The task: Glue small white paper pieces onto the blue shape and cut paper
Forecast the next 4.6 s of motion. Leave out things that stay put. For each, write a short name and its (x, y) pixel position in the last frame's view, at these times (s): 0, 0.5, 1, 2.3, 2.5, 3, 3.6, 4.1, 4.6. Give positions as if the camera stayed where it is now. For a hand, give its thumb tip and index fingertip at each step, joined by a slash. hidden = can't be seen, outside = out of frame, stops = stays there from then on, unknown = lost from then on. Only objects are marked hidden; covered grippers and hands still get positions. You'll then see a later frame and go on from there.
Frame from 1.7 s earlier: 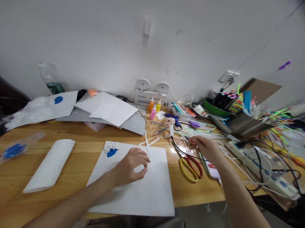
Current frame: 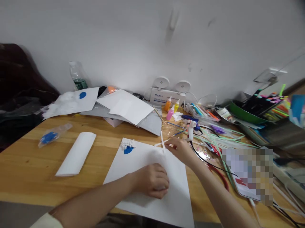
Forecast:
white hot glue gun: (191, 130) (191, 130) (191, 130) (191, 130) (191, 130) (191, 130) (191, 128) (203, 123) (202, 130)
small rolled white paper piece: (167, 188) (170, 202) (170, 200) hidden hidden (172, 210) (170, 187) (166, 172) (150, 143)
left hand: (168, 193)/(166, 192) (170, 206)/(167, 201) (170, 204)/(167, 200) outside/(167, 215) outside/(168, 215) (172, 218)/(169, 210) (167, 188)/(172, 189) (163, 173)/(167, 173) (148, 141)/(150, 142)
right hand: (168, 146)/(165, 147) (139, 142)/(136, 142) (153, 129)/(153, 135) (129, 153)/(128, 156) (129, 152)/(129, 153) (189, 128)/(189, 137) (190, 131)/(193, 132) (199, 124)/(197, 126) (191, 136)/(189, 134)

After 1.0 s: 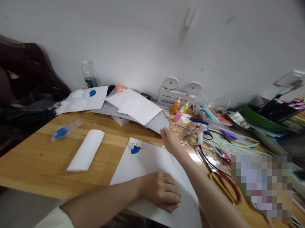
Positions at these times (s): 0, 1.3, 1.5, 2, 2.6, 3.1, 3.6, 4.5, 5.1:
white hot glue gun: (201, 132) (201, 132) (201, 132) (201, 132) (202, 131) (216, 127) (217, 134) (185, 152) (184, 153)
small rolled white paper piece: (179, 205) hidden hidden (181, 215) (179, 191) (176, 175) (160, 144) stops
left hand: (178, 209)/(175, 204) outside/(175, 220) outside/(176, 219) (181, 224)/(178, 215) (176, 192)/(182, 194) (172, 176)/(177, 177) (158, 142)/(159, 144) (156, 143)/(157, 146) (156, 144)/(156, 145)
right hand: (161, 130)/(161, 136) (136, 153)/(135, 156) (137, 151)/(136, 153) (201, 132)/(201, 141) (199, 135)/(203, 136) (210, 128)/(208, 129) (202, 140)/(201, 138) (177, 159)/(175, 160) (176, 161)/(174, 161)

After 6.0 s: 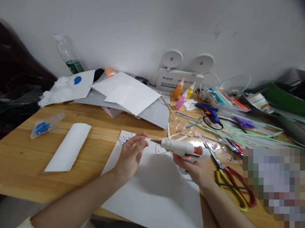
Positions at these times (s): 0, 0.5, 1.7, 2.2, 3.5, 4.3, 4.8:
white hot glue gun: (184, 149) (223, 116) hidden (214, 121) stops
small rolled white paper piece: (147, 140) (147, 139) (133, 130) (114, 138) hidden (126, 139) (127, 139)
left hand: (145, 140)/(145, 140) (144, 140)/(145, 139) (132, 130)/(132, 131) (116, 136)/(118, 135) (127, 141)/(128, 144) (127, 137)/(126, 136) (127, 137)/(126, 135)
right hand: (174, 158)/(174, 158) (212, 120)/(212, 120) unknown

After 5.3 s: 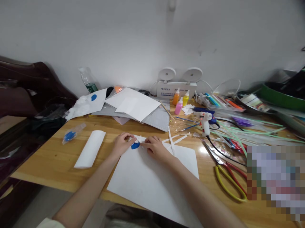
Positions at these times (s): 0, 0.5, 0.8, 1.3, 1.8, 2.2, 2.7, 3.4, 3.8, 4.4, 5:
long white paper strip: (171, 141) (171, 141) (171, 141) (171, 141) (171, 141) (166, 139) (171, 143) (172, 144) (171, 143) (175, 134) (201, 130)
thin white paper strip: (169, 139) (169, 139) (169, 139) (169, 139) (169, 139) (176, 135) (174, 136) (174, 137) (175, 137) (169, 138) (160, 144)
left hand: (135, 139)/(134, 138) (136, 139)/(134, 137) (135, 138)/(134, 137) (135, 138)/(133, 136) (150, 138)/(152, 136) (169, 146)/(173, 144) (165, 146)/(169, 144) (165, 146)/(170, 143) (169, 147)/(172, 143) (162, 139)/(163, 141) (151, 129)/(154, 126)
right hand: (149, 149)/(139, 144) (161, 137)/(154, 137) (167, 134)/(161, 134) (197, 125)/(191, 122) (177, 138)/(177, 141) (176, 144)/(174, 145) (182, 147)/(181, 148) (182, 145)/(181, 147) (173, 147)/(170, 149) (186, 131)/(185, 133) (205, 126)/(204, 127)

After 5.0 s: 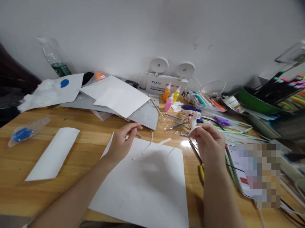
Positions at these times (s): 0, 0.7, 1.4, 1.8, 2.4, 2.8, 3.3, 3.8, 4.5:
long white paper strip: (191, 132) (159, 180) (162, 182) (162, 182) (162, 182) (162, 182) (162, 182) (162, 182) (163, 179)
thin white paper strip: (148, 146) (148, 146) (155, 148) (154, 154) (155, 154) (155, 154) (156, 155) (156, 155) (156, 142)
left hand: (137, 130)/(141, 126) (142, 136)/(145, 133) unknown
right hand: (198, 129)/(196, 130) (164, 151)/(166, 157) (161, 143)/(157, 144) (161, 144)/(157, 146) (160, 144)/(157, 147) (160, 144)/(156, 146) (161, 144)/(155, 144) (161, 144)/(156, 145) (170, 147)/(170, 149)

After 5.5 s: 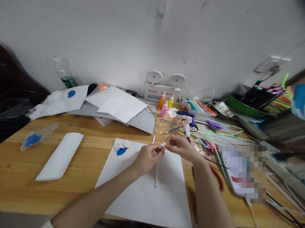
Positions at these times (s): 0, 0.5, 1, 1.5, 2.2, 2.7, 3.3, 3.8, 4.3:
long white paper strip: (158, 163) (155, 137) (147, 135) (144, 134) (147, 135) (146, 135) (145, 133) (145, 134) (148, 138)
left hand: (164, 151)/(166, 151) (155, 139)/(157, 142) (147, 136)/(150, 136) (144, 135)/(146, 135) (146, 137)/(149, 139) (145, 137)/(147, 139) (143, 136)/(145, 138) (143, 136)/(146, 139) (146, 139)/(150, 140)
right hand: (165, 146)/(168, 147) (160, 143)/(159, 144) (149, 149)/(149, 153) (199, 126)/(197, 134) (154, 137)/(151, 139) (167, 127)/(165, 130) (177, 104)/(177, 106) (169, 107)/(169, 104) (151, 134)/(150, 138)

